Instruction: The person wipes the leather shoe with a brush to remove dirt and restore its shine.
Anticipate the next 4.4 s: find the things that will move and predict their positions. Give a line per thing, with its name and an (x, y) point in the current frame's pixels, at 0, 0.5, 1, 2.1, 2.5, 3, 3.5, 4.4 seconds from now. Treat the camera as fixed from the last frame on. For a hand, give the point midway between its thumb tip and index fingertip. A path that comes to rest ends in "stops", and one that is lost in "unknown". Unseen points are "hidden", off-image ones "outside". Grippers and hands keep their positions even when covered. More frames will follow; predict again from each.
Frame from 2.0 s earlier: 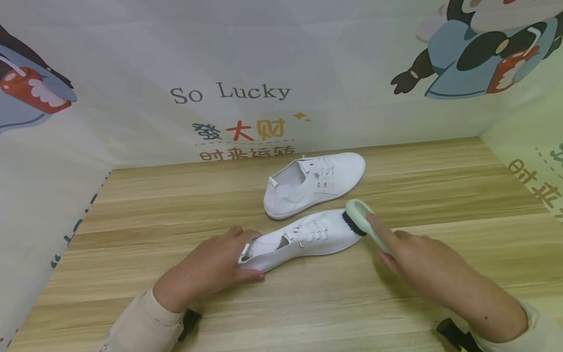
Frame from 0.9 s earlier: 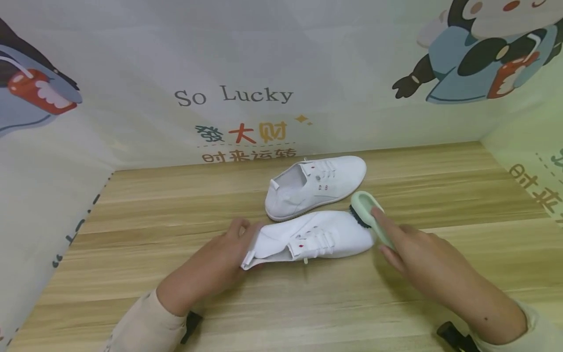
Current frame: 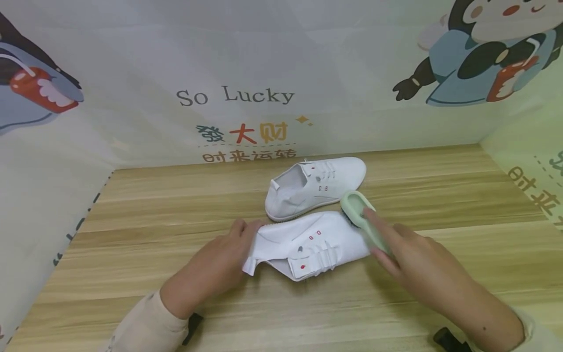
white leather shoe: (308, 245) (306, 248) (305, 249) (305, 255) stops
light green shoe brush: (365, 220) (364, 219) (361, 222) (348, 230) (340, 233) (323, 237) (295, 250) (291, 260)
right hand: (355, 226) (354, 225) (351, 228) (339, 241) (333, 245) (318, 248) (291, 259) (288, 266)

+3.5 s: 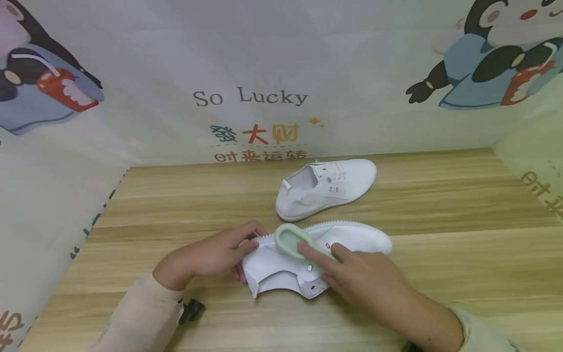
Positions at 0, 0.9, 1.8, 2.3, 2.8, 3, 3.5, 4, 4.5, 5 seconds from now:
light green shoe brush: (306, 248) (303, 258) (351, 249) (353, 249) (325, 257) (314, 260) (293, 265) (318, 258) (340, 253) (364, 243)
right hand: (303, 258) (299, 264) (344, 251) (345, 250) (319, 259) (311, 259) (296, 263) (314, 259) (334, 254) (357, 246)

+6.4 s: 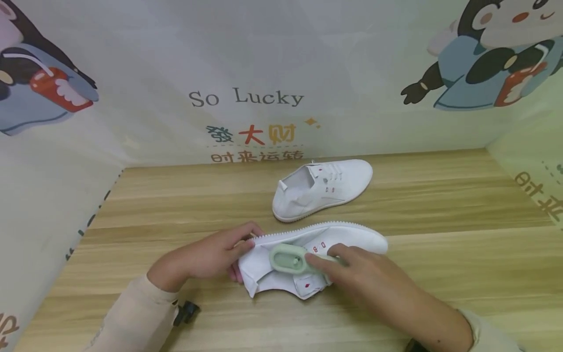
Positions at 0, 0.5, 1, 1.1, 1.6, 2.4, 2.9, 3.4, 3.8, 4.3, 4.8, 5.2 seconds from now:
light green shoe brush: (305, 261) (322, 253) (346, 244) (351, 241) (332, 249) (298, 263) (311, 257) (334, 248) (342, 246) (346, 242) (331, 248) (307, 257)
right hand: (312, 260) (328, 253) (350, 242) (354, 240) (337, 247) (303, 256) (315, 251) (341, 245) (349, 244) (351, 241) (336, 245) (317, 249)

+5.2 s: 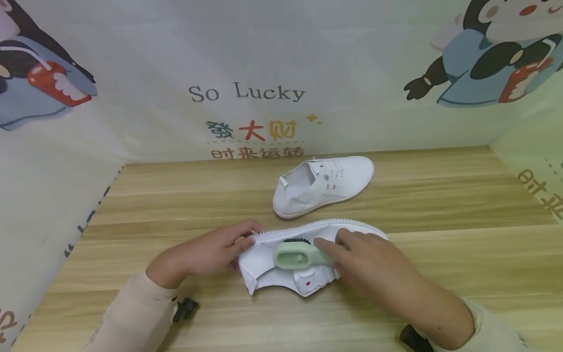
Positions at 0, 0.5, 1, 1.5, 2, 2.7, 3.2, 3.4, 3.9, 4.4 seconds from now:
white leather shoe: (312, 255) (312, 256) (312, 255) (312, 255) (308, 248) (307, 235) stops
light green shoe brush: (308, 254) (309, 254) (330, 247) (342, 242) (341, 235) (340, 232) (376, 201) (401, 210) (414, 226) (420, 237)
left hand: (256, 235) (256, 236) (256, 235) (257, 234) (257, 230) (251, 224) (247, 222) (243, 218) (238, 225) (251, 230)
right hand: (318, 247) (319, 247) (343, 242) (355, 239) (353, 233) (348, 229) (375, 209) (398, 216) (402, 227) (405, 241)

